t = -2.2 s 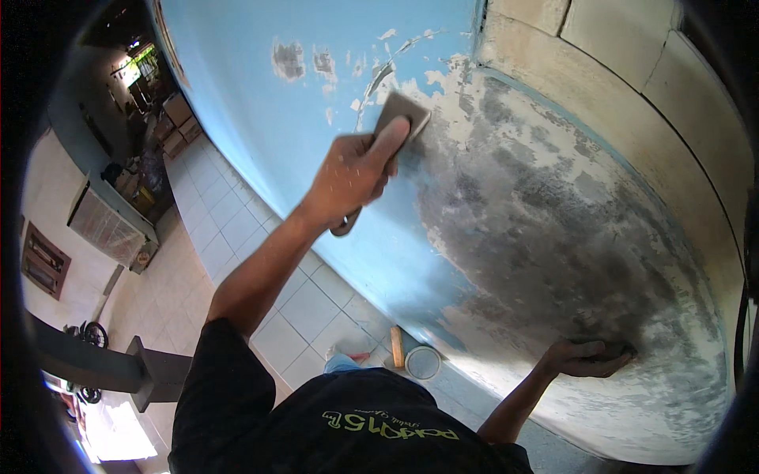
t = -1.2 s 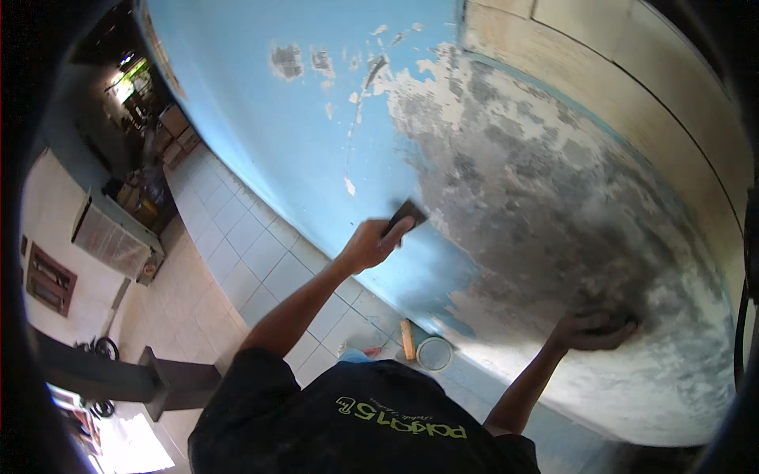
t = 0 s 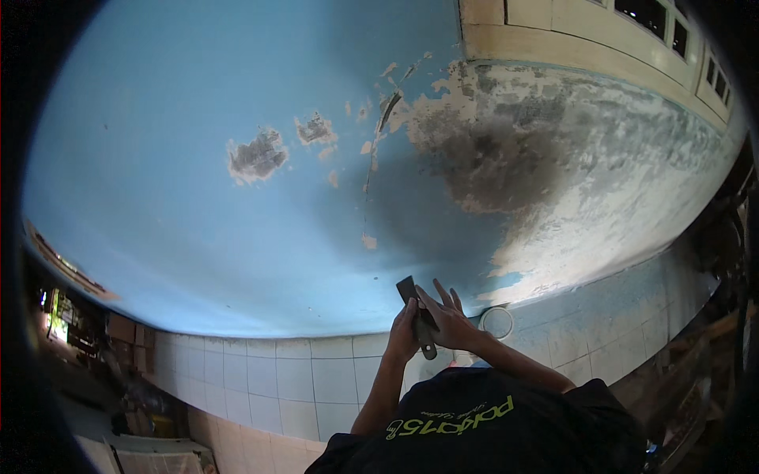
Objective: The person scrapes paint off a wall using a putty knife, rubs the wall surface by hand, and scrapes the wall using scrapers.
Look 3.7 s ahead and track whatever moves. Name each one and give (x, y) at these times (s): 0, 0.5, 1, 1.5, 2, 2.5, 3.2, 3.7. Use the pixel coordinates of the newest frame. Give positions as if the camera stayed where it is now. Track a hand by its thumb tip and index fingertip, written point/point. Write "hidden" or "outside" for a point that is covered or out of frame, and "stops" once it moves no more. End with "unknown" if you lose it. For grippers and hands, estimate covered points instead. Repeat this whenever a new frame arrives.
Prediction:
putty knife with black handle: (417, 315) (421, 320) (485, 302) (487, 288) (480, 184) (471, 138) (492, 145) (492, 139)
small dark scraper: (483, 267) (406, 310) (362, 324) (351, 308) (267, 281) (248, 266) stops
left hand: (411, 302)/(427, 304) (421, 321)/(421, 320) (384, 327)/(384, 327) (370, 303)/(371, 303) (291, 261)/(256, 259) (287, 252)/(236, 251) stops
right hand: (429, 325)/(421, 295) (424, 308)/(418, 306) (482, 283)/(477, 284) (485, 274)/(477, 282) (478, 173)/(479, 206) (460, 118)/(468, 162) (481, 116)/(484, 156) (481, 112)/(489, 153)

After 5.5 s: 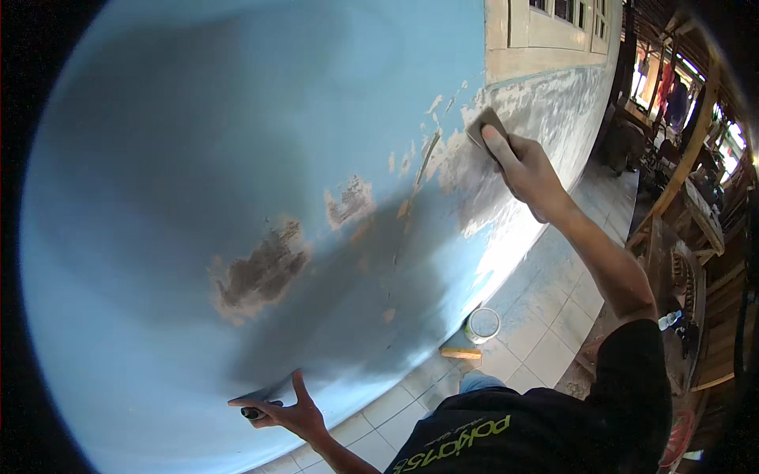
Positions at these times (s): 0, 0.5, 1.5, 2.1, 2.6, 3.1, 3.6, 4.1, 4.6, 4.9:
putty knife with black handle: (500, 154) (498, 150) (494, 160) (490, 156) (491, 171) (494, 163) (489, 142) (488, 171) (474, 178) (476, 186)
right hand: (487, 129)/(494, 164) (487, 118)/(496, 156) (482, 137)/(485, 172) (475, 135)/(481, 166) (475, 136)/(483, 169) (481, 129)/(494, 165) (477, 117)/(486, 153) (475, 143)/(475, 179) (464, 145)/(463, 182) (464, 157)/(464, 195)

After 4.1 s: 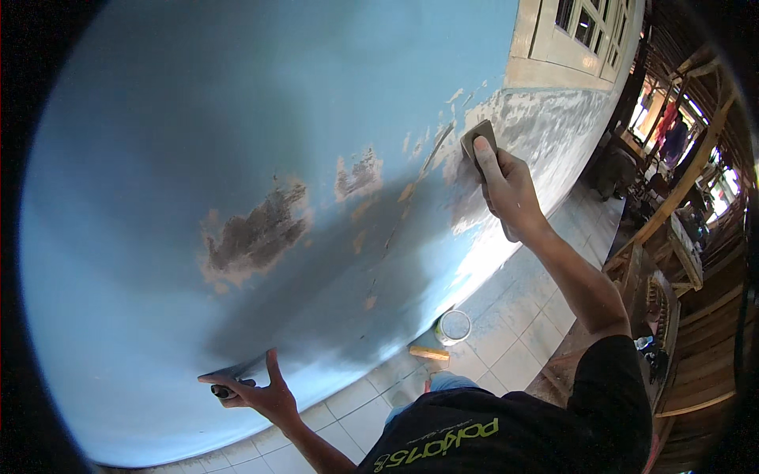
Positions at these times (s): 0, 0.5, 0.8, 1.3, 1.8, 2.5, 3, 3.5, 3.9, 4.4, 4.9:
putty knife with black handle: (487, 169) (474, 175) (474, 182) (471, 173) (482, 179) (482, 170) (481, 164) (483, 168) (480, 166) (482, 165) (481, 175)
right hand: (480, 140)/(474, 176) (470, 141)/(462, 177) (467, 153)/(461, 190) (464, 149)/(453, 184) (475, 143)/(471, 179) unknown

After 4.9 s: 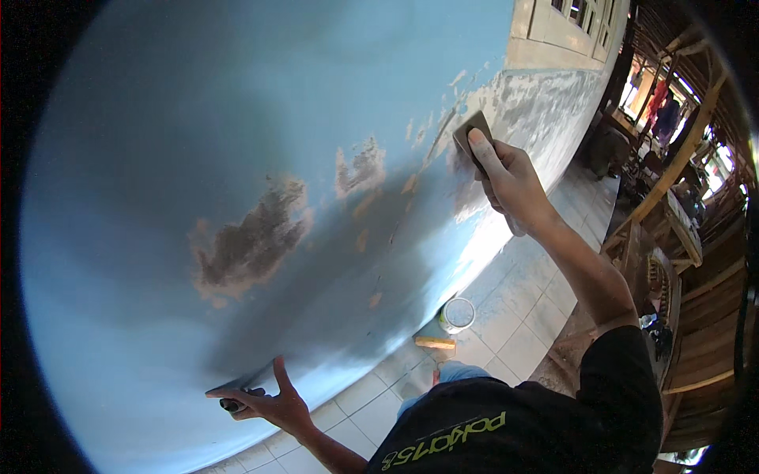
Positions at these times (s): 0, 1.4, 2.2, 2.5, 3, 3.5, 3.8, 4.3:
putty knife with black handle: (485, 162) (479, 160) (479, 151) (476, 147) (484, 154) (489, 145) (493, 140) (496, 127)
right hand: (473, 126)/(478, 166) (469, 125)/(462, 162) (471, 124)/(472, 161) (468, 122)/(466, 163) (471, 127)/(468, 165) (477, 121)/(472, 157) (479, 121)/(477, 152) (482, 115)/(487, 134)

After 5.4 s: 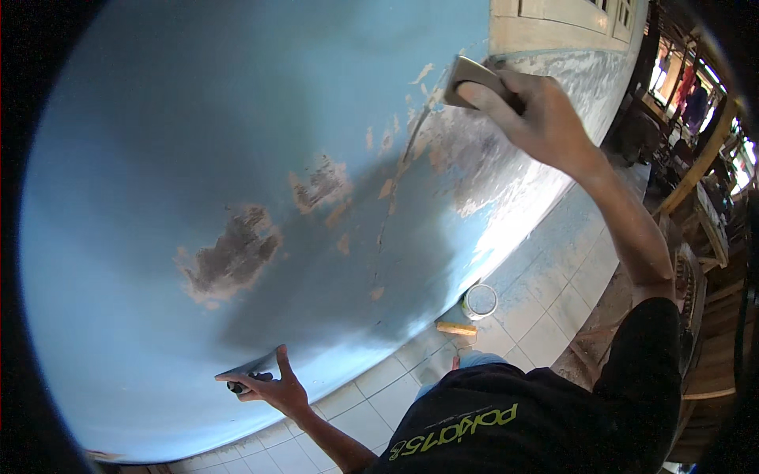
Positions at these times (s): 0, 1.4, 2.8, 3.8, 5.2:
putty knife with black handle: (496, 100) (492, 104) hidden hidden (565, 327)
small dark scraper: (243, 385) (245, 384) (290, 401) (391, 68) hidden
left hand: (277, 347)/(217, 376) (277, 347)/(218, 376) (293, 390)/(258, 392) (412, 78)/(397, 27) (444, 111)/(449, 74)
right hand: (467, 97)/(480, 92) (465, 105)/(480, 104) (555, 324)/(562, 329) (560, 321)/(565, 335) (557, 319)/(561, 332)

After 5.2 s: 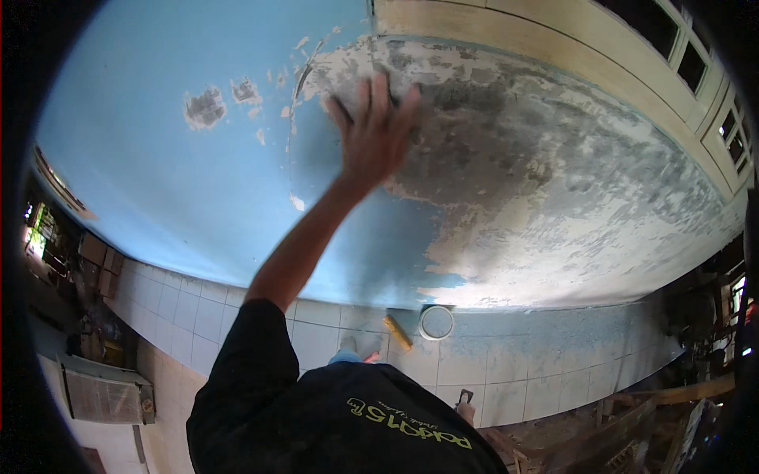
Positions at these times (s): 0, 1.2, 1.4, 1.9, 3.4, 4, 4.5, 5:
putty knife with black handle: (465, 404) (476, 367) (471, 298) (409, 220) (378, 241) (377, 244) (382, 243) (381, 233)
small dark scraper: hidden hidden (277, 246) (256, 244) (253, 219) stops
left hand: (403, 102)/(409, 70) (280, 225)/(274, 205) (276, 243)/(275, 226) (260, 244)/(271, 238) (266, 213)/(267, 210) stops
right hand: (466, 391)/(458, 404) (476, 350)/(472, 361) (470, 284)/(464, 293) (400, 196)/(402, 219) (381, 227)/(377, 235) (378, 232)/(372, 244) (384, 233)/(380, 237) (382, 221)/(374, 239)

